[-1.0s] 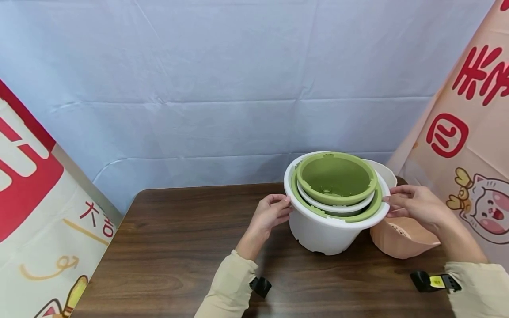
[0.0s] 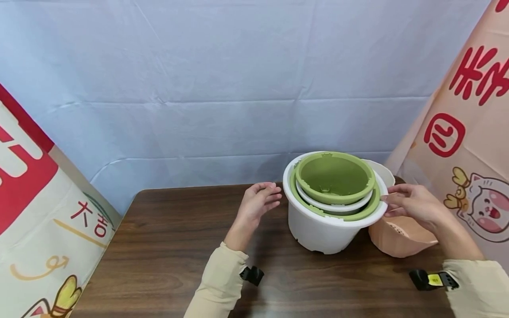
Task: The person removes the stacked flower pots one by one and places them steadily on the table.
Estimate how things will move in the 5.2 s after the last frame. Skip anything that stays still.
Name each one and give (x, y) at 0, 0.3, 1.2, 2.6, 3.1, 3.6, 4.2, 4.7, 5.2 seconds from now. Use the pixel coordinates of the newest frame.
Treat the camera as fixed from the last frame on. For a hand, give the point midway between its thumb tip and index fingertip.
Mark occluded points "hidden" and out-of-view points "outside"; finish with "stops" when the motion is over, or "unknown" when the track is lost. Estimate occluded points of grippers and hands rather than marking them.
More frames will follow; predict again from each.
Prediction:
left hand: (281, 185) (284, 179) (295, 176) (304, 176) (306, 179) stops

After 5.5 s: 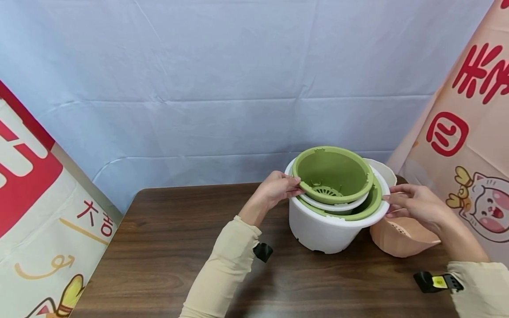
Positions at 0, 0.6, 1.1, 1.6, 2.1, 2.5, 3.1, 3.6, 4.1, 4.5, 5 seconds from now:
small green flower pot: (332, 175) (333, 175) (336, 175) (338, 175) (338, 174) (339, 170) (338, 162) (328, 149) (310, 140) (293, 137) (266, 134)
left hand: (307, 182) (309, 184) (312, 184) (313, 182) (313, 182) (311, 177) (305, 169) (294, 162) (277, 157) (263, 154) (239, 152)

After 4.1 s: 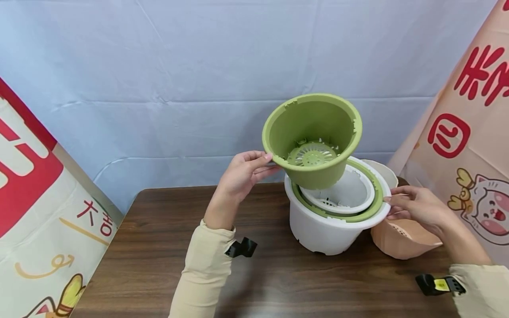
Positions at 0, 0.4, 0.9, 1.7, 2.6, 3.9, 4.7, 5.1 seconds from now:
small green flower pot: (312, 141) (295, 138) (268, 135) (251, 157) (253, 181) (265, 187) stops
left hand: (279, 158) (264, 155) (240, 153) (231, 169) (240, 189) (254, 192) (253, 192) (249, 189)

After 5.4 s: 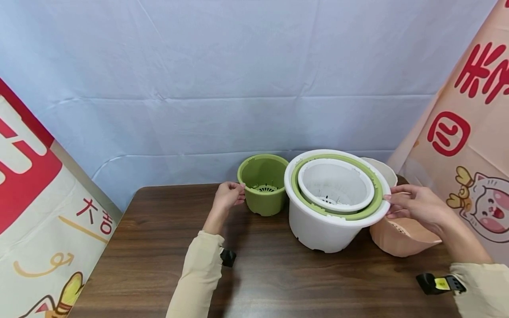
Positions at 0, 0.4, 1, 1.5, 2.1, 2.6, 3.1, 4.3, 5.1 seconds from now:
left hand: (250, 186) (253, 184) (264, 180) (274, 177) (285, 175) (294, 174) (300, 173) (307, 177) (305, 177)

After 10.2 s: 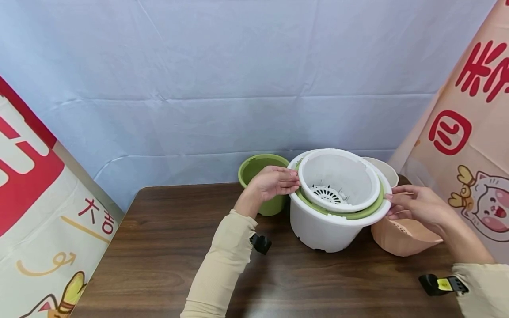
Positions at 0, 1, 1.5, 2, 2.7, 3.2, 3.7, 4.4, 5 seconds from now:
small white flower pot: (339, 180) (335, 178) (335, 176) (335, 174) (335, 174) (331, 170) (331, 165) (322, 152) (293, 148)
left hand: (303, 175) (303, 177) (303, 177) (306, 177) (307, 177) (305, 173) (303, 170) (291, 163) (263, 161)

